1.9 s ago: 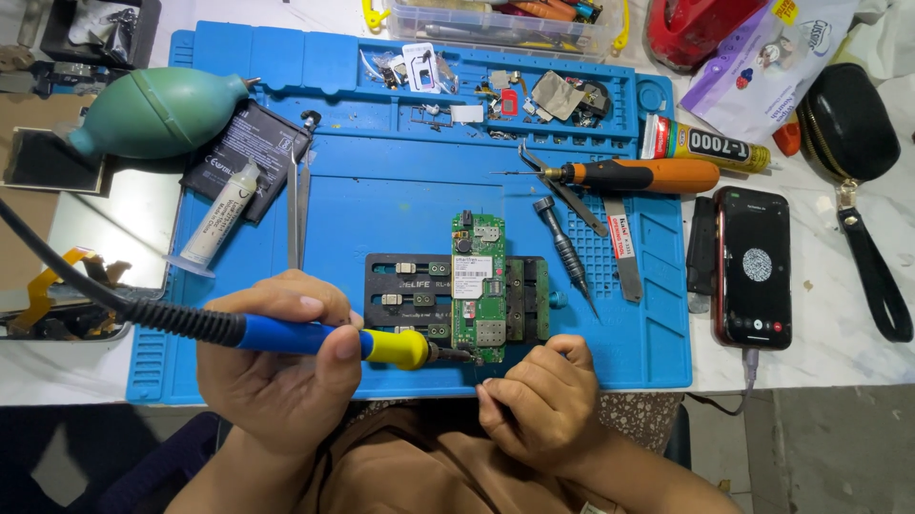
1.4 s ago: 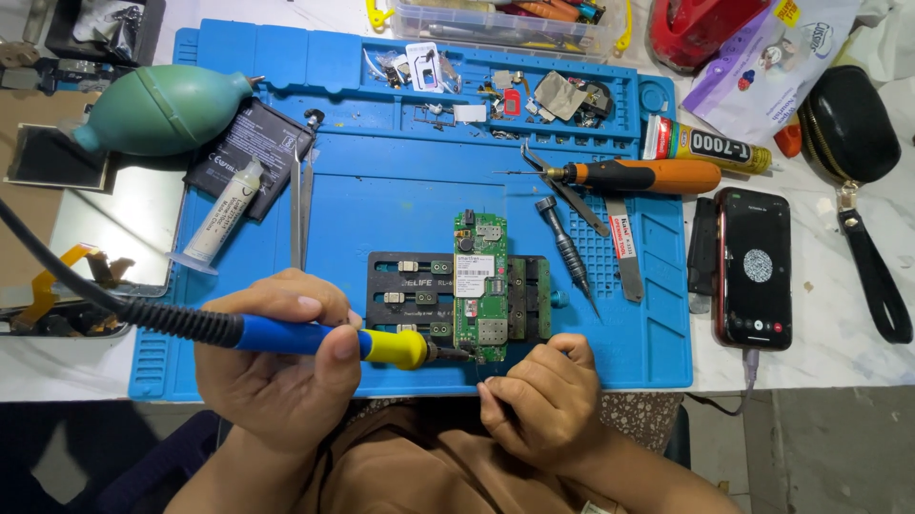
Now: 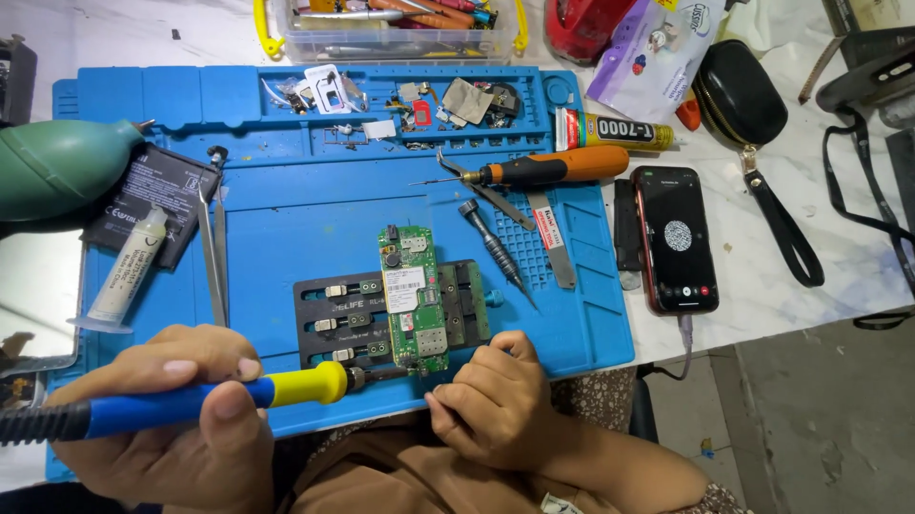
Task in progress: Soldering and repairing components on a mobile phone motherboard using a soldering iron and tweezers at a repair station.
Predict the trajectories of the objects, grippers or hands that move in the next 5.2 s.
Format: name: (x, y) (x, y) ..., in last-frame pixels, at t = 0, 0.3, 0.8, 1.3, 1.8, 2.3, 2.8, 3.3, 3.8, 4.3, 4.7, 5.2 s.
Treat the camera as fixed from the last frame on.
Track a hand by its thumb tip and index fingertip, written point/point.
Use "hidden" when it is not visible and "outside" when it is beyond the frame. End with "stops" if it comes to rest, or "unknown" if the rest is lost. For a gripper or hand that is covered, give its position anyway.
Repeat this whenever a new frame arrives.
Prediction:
blue and yellow soldering iron: (200, 401) (189, 403) (191, 395) (198, 394) (195, 398) (194, 395) (203, 390) (204, 388) (182, 405) (171, 400) (208, 383) (207, 380)
left hand: (231, 380)/(171, 366) (228, 382)/(177, 371) (241, 380)/(192, 364) (253, 375)/(200, 364) (250, 376)/(197, 365) (250, 378)/(200, 362) (256, 370)/(210, 358) (258, 377)/(216, 354) (236, 388)/(194, 371) (219, 378)/(169, 360) (227, 389)/(199, 341) (226, 363)/(184, 334)
right hand: (432, 391)/(447, 400) (425, 393)/(442, 403) (423, 390)/(439, 403) (422, 390)/(440, 401) (422, 390)/(439, 401) (424, 397)/(438, 405) (516, 337)/(522, 342) (465, 196)/(476, 191) (520, 211)/(506, 194) (735, 270)/(730, 253) (754, 300)/(705, 294) (765, 310)/(721, 289)

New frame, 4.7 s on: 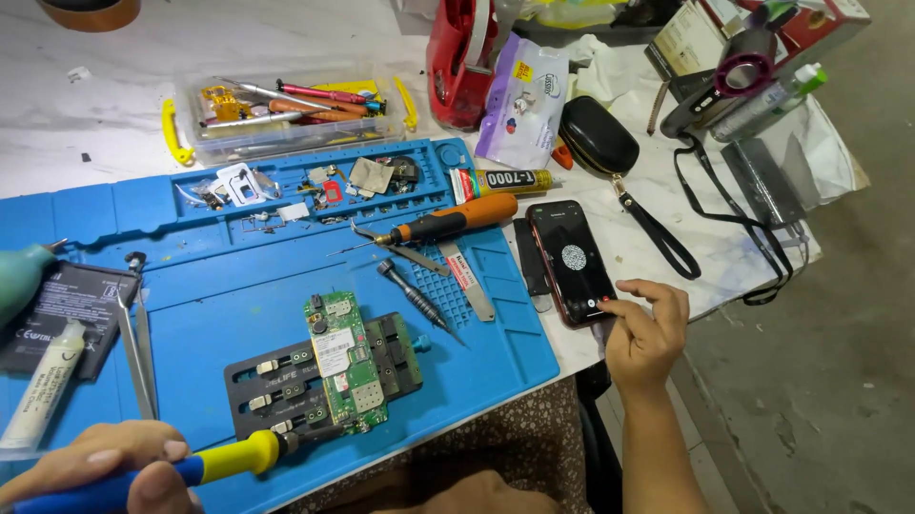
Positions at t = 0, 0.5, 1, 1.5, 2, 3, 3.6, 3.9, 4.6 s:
blue and yellow soldering iron: (143, 483) (141, 479) (134, 485) (123, 500) stops
left hand: (164, 485)/(129, 441) (161, 458)/(113, 437) (182, 456)/(133, 427) (161, 457)/(115, 452) (162, 495)/(124, 457) (172, 480)/(131, 448) (161, 497)/(117, 463) (160, 490)/(113, 463) (163, 480)/(115, 458)
right hand: (638, 301)/(600, 303) (651, 307)/(613, 296) (643, 311)/(612, 298) (625, 240)/(600, 230) (653, 255)/(622, 237) (620, 273)/(580, 277) (621, 258)/(575, 228) (646, 266)/(594, 232) (605, 250)/(541, 220)

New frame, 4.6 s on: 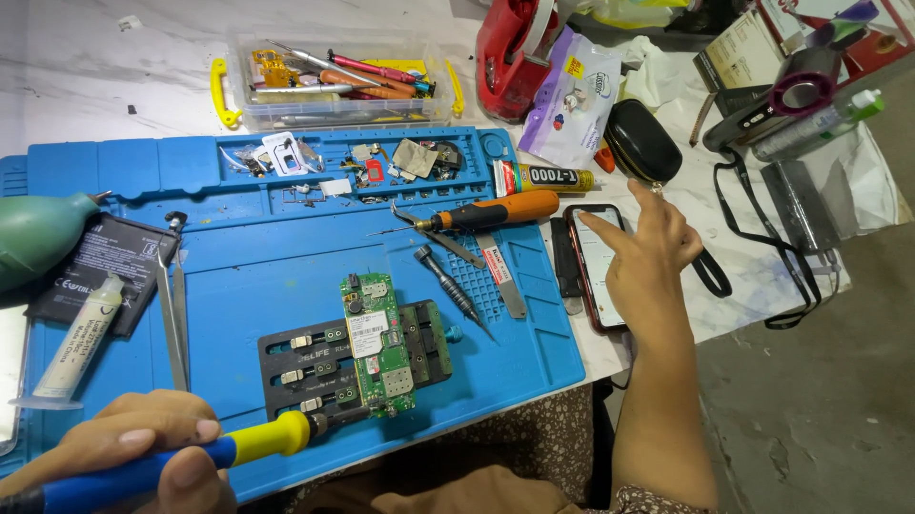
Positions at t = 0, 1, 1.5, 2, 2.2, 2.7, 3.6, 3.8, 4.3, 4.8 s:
blue and yellow soldering iron: (157, 468) (150, 475) (150, 470) (148, 472) (147, 471) (147, 481) (180, 442) (180, 442) (193, 429) (193, 429)
curved metal tweezers: (442, 240) (436, 238) (491, 244) (509, 245) (513, 265) (539, 357) (454, 421) stops
flat metal blade with red label: (500, 273) (500, 273) (500, 273) (498, 269) (477, 282) (464, 279) stops
small dark precision screwdriver: (453, 290) (453, 290) (453, 290) (453, 290) (446, 303) (432, 299) stops
left hand: (196, 444)/(153, 418) (182, 485)/(152, 429) (183, 443)/(139, 422) (183, 449)/(137, 425) (176, 449)/(134, 426) (191, 458)/(131, 450) (235, 419)/(184, 410) (238, 420)/(185, 411) (247, 410)/(199, 397) (249, 409)/(198, 401)
right hand: (644, 258)/(582, 220) (467, 258)/(450, 241) (512, 236)/(524, 212) (511, 252)/(515, 249) (519, 261)/(522, 252) (525, 362)/(549, 352) (444, 429)/(454, 422) stops

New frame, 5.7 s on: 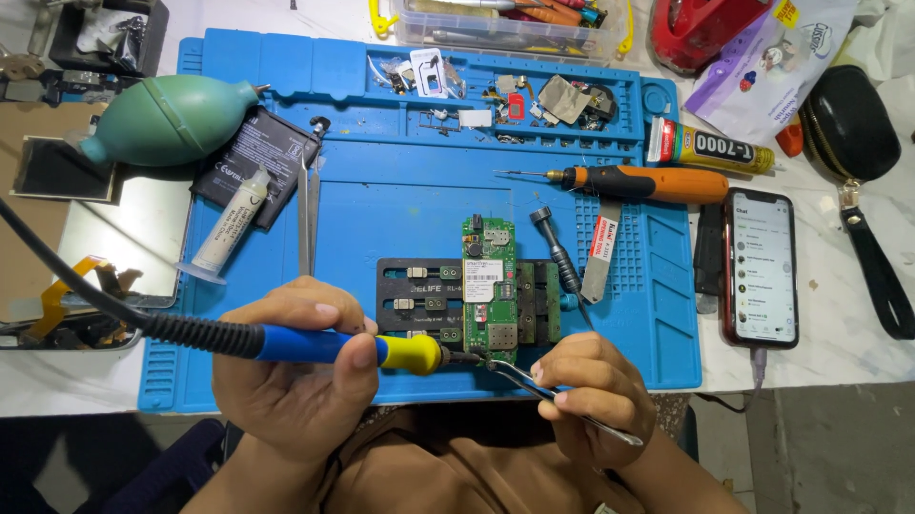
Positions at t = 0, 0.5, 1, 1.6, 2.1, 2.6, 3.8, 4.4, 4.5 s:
blue and yellow soldering iron: (315, 347) (316, 348) (322, 345) (317, 349) (317, 348) (324, 342) (283, 363) (307, 336) (308, 334)
curved metal tweezers: (563, 401) (564, 403) (564, 400) (568, 399) (566, 399) (564, 398) (563, 382) (564, 395) (565, 393)
left hand: (367, 338)/(322, 316) (368, 338)/(325, 320) (375, 338)/(329, 316) (369, 340)/(327, 321) (367, 338)/(325, 320) (380, 343)/(341, 314) (341, 351)/(292, 329) (360, 336)/(323, 308) (359, 333)/(324, 308)
right hand: (548, 406)/(559, 399) (549, 407)/(561, 402) (547, 406)/(559, 399) (548, 402)/(563, 399) (550, 403)/(562, 398) (546, 403)/(558, 397) (547, 388)/(562, 380) (549, 396)/(561, 391) (549, 397)/(562, 392)

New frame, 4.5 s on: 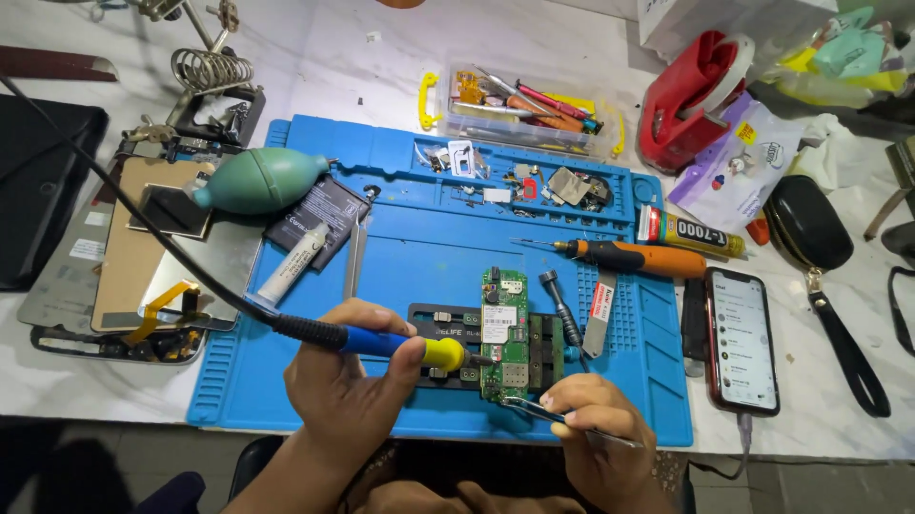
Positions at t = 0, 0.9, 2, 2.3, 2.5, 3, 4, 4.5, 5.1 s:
blue and yellow soldering iron: (375, 343) (337, 365) (332, 370) (332, 371) (333, 373) (334, 372) (331, 376) stops
curved metal tweezers: (572, 421) (568, 397) (594, 351) (588, 348) (590, 353) (592, 357) (591, 355) (614, 397) (555, 384)
left hand: (414, 346)/(388, 324) (374, 354)/(338, 339) (373, 363)/(331, 341) (373, 363)/(334, 345) (371, 365)/(332, 346) (373, 363)/(334, 345) (371, 367)/(333, 351) stops
right hand: (559, 425)/(569, 420) (553, 396)/(565, 396) (583, 359)/(576, 331) (573, 350)/(573, 337) (577, 354)/(573, 342) (581, 361)/(574, 337) (580, 362)/(572, 336) (605, 416)/(585, 391) (569, 394)/(554, 382)

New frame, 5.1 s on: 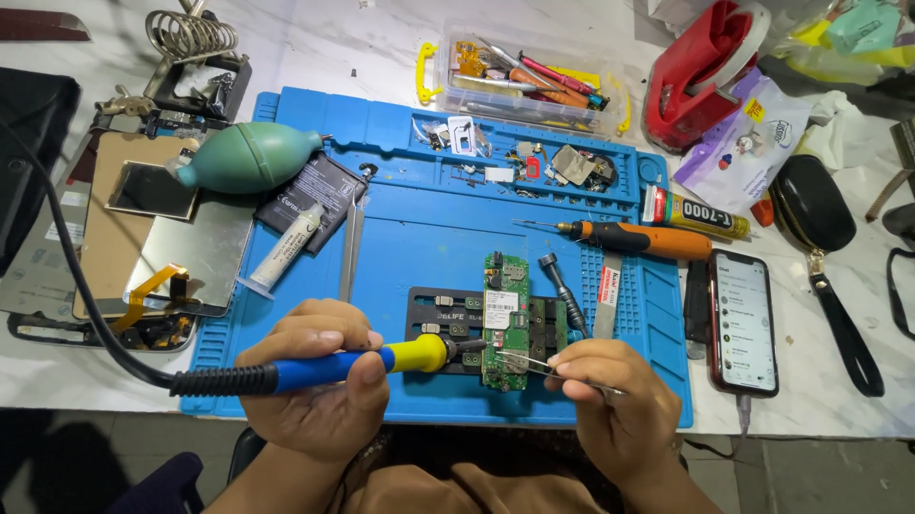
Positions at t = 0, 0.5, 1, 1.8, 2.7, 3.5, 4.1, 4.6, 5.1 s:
blue and yellow soldering iron: (325, 368) (327, 367) (330, 362) (354, 360) (379, 338) (367, 347) (341, 367) (348, 375) (340, 375)
curved metal tweezers: (562, 373) (542, 383) (538, 391) (577, 416) (574, 411) (574, 414) (621, 398) (633, 377) (621, 383)
left hand: (368, 357)/(326, 340) (370, 356)/(328, 339) (371, 354)/(330, 337) (398, 356)/(365, 334) (422, 341)/(395, 318) (413, 348)/(385, 324) (380, 360)/(347, 338) (382, 365)/(342, 343) (379, 365)/(340, 343)
right hand: (577, 383)/(561, 370) (542, 395)/(539, 383) (537, 404)/(533, 393) (597, 438)/(581, 420) (596, 424)/(582, 412) (598, 430)/(582, 416) (666, 410)/(641, 403) (621, 385)/(647, 376) (607, 389)/(636, 385)

